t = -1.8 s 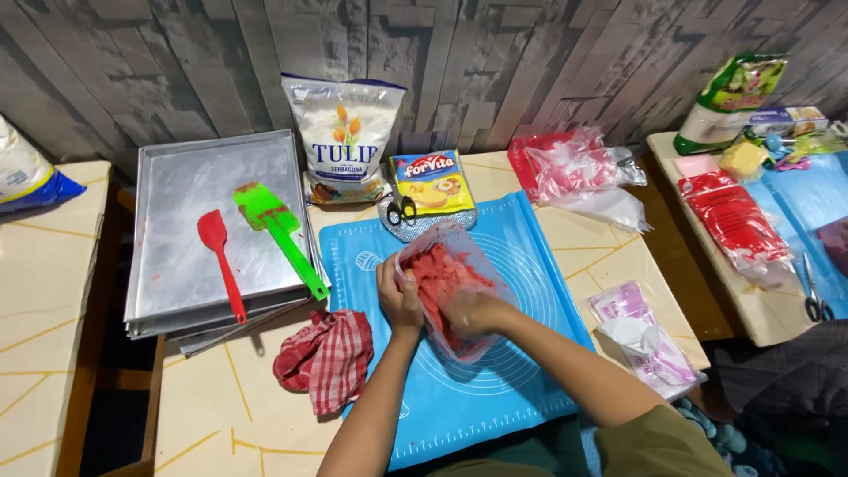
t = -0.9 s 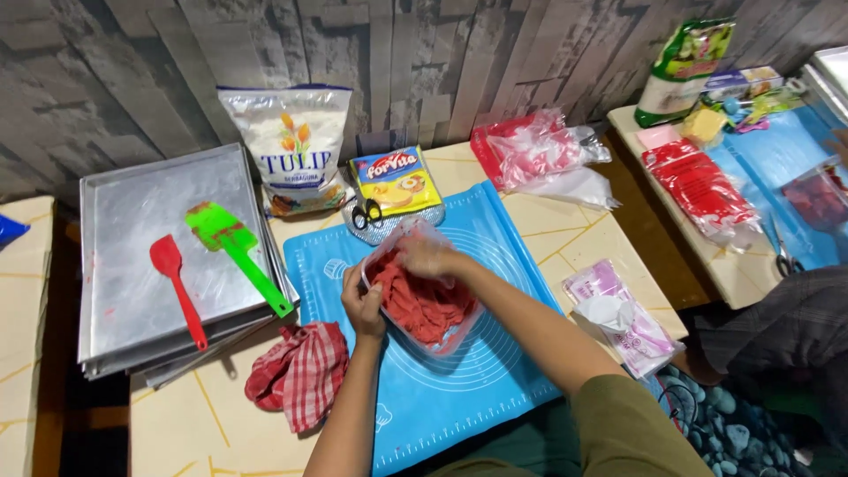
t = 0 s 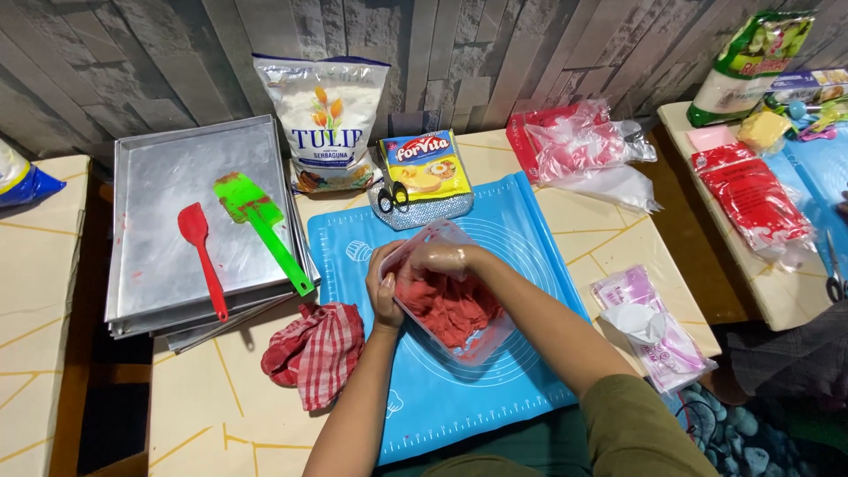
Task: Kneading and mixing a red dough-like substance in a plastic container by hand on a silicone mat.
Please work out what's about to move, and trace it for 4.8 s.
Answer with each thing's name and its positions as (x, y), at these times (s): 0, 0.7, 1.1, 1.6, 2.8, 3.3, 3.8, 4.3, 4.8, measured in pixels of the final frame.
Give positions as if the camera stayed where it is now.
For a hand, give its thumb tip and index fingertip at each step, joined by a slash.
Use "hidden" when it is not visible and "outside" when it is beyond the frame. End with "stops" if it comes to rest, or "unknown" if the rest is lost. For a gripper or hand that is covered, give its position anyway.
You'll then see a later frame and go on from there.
red dough: (448, 302) (449, 294) (450, 288) (446, 286) (443, 290) (450, 285) (437, 278) stops
left hand: (393, 278)/(404, 241) (389, 273)/(403, 243) (392, 270)/(404, 245) (393, 268)/(405, 243) (382, 265)/(398, 247) stops
right hand: (416, 270)/(410, 268) (482, 283)/(437, 281) (460, 325)/(432, 308) (450, 320)/(434, 306) (451, 257)/(423, 246) (462, 355)/(467, 331) (464, 326)/(461, 325) (438, 306)/(410, 294) (435, 301)/(420, 301)

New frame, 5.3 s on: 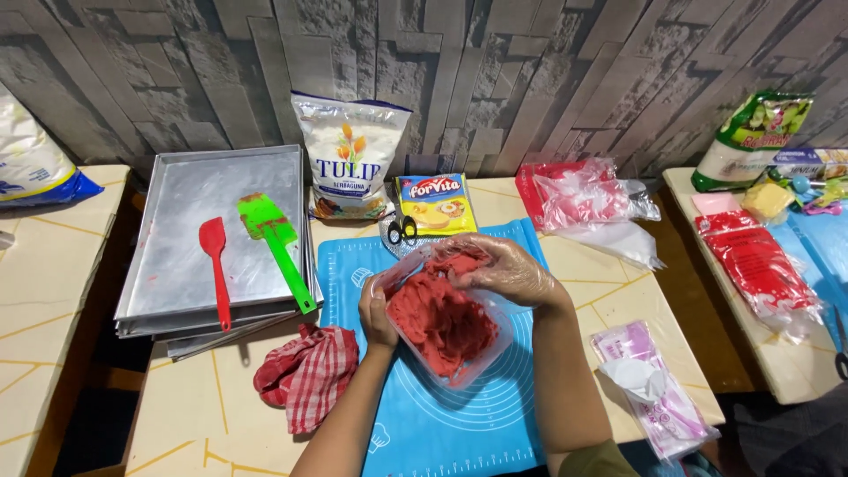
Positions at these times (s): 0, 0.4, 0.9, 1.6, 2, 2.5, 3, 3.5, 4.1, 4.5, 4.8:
right hand: (453, 283)/(441, 244) (458, 237)/(447, 236) (483, 227)/(441, 204) (462, 245)/(459, 212) (464, 248)/(458, 229) (463, 214)/(435, 207) (484, 225)/(471, 201) (470, 268)/(442, 248) (459, 282)/(434, 263) (459, 274)/(431, 258) (470, 276)/(428, 259)

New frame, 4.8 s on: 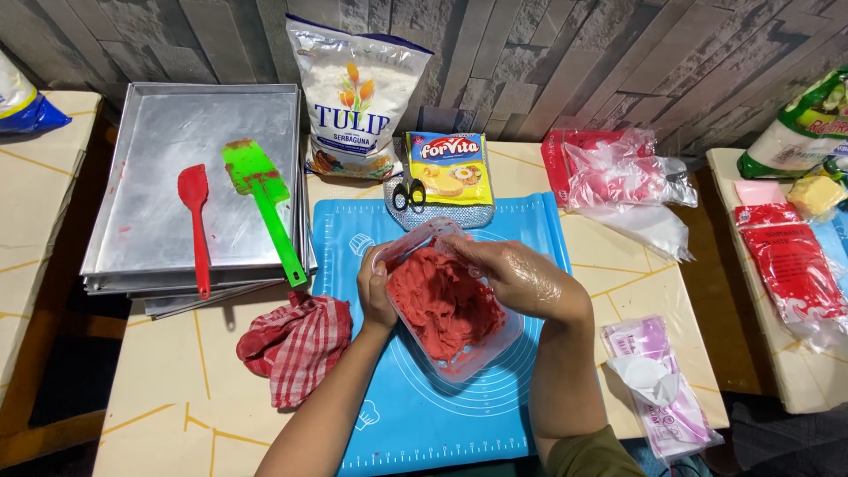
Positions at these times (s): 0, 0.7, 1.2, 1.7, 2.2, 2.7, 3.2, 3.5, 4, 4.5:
right hand: (483, 264)/(437, 239) (457, 273)/(445, 262) (464, 271)/(443, 249) (480, 248)/(460, 215) (457, 283)/(443, 254) (495, 238)/(468, 187) (549, 225)/(492, 178) (579, 212)/(514, 165) (576, 200)/(494, 163) (584, 214)/(498, 168)

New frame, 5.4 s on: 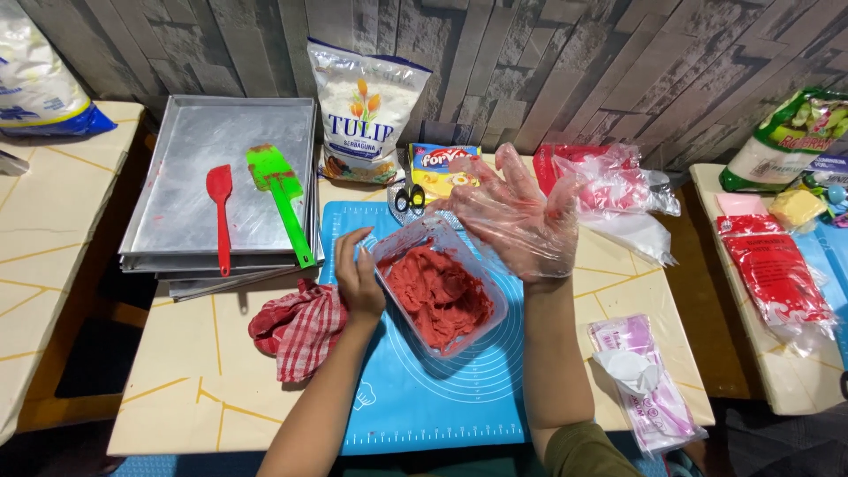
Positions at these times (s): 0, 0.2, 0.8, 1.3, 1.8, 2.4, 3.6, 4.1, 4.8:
left hand: (357, 250)/(371, 230) (433, 279)/(427, 269) (467, 273)/(467, 270) (471, 299)/(482, 297) (480, 305)/(480, 303) (489, 318)/(491, 318) (483, 332)/(484, 331) (507, 329)/(478, 320) (526, 323)/(526, 331)
right hand: (573, 181)/(503, 147) (559, 186)/(492, 155) (558, 190)/(490, 162) (556, 190)/(485, 164) (554, 185)/(477, 164) (557, 189)/(474, 170) (584, 218)/(496, 171) (584, 228)/(518, 160) (573, 228)/(503, 162)

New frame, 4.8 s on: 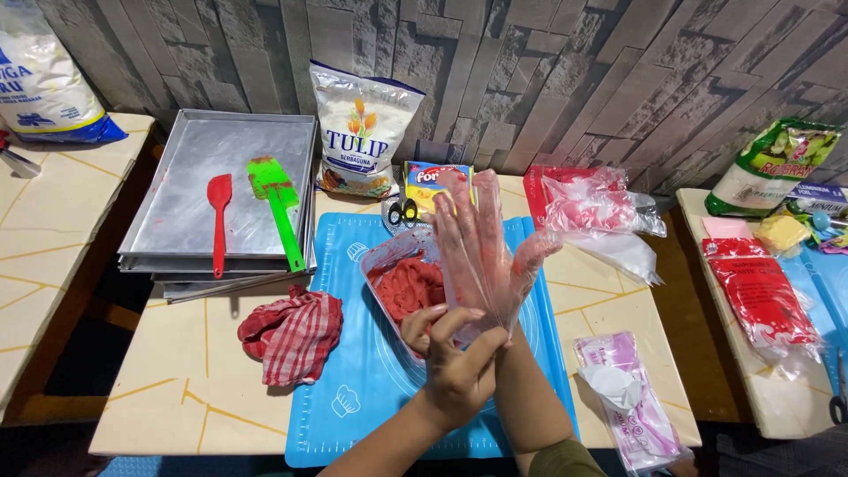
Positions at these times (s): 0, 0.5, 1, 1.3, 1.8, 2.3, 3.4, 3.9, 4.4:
left hand: (504, 332)/(503, 340) (504, 338)/(509, 351) (503, 344)/(510, 357) (512, 355)/(507, 350) (466, 326)/(463, 316) (474, 323)/(474, 328) (297, 339)/(301, 319) (292, 315)/(286, 327) (337, 337)/(314, 309)
right hand: (549, 241)/(485, 177) (559, 250)/(491, 175) (537, 254)/(504, 173) (560, 251)/(493, 175) (571, 236)/(517, 169) (572, 239)/(524, 172) (588, 222)/(528, 167) (593, 223)/(530, 176) (583, 219)/(525, 177)

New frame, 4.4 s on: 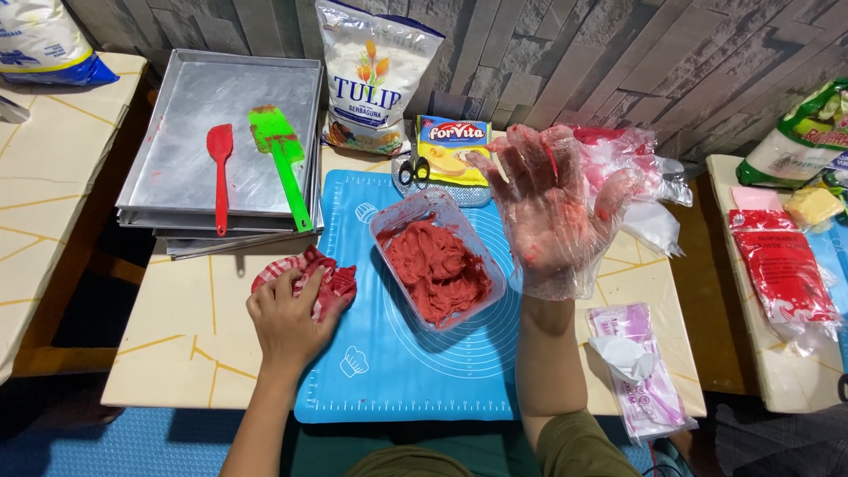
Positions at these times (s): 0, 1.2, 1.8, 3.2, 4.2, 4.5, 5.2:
clear plastic container: (436, 260) (436, 260) (436, 260) (436, 260) (437, 262) (431, 270) (431, 277)
red and white checkered cloth: (306, 282) (410, 397) (338, 306) (335, 303) (283, 293) stops
left hand: (345, 298)/(321, 269) (421, 424)/(423, 397) (341, 308)/(331, 310) (365, 325)/(357, 294) (344, 208)/(389, 200) (337, 208)/(389, 216) (360, 206)/(422, 211)
right hand: (621, 183)/(559, 132) (595, 167)/(540, 134) (602, 166)/(554, 128) (600, 158)/(554, 125) (601, 159)/(555, 135) (566, 162)/(512, 137) (551, 184)/(488, 147)

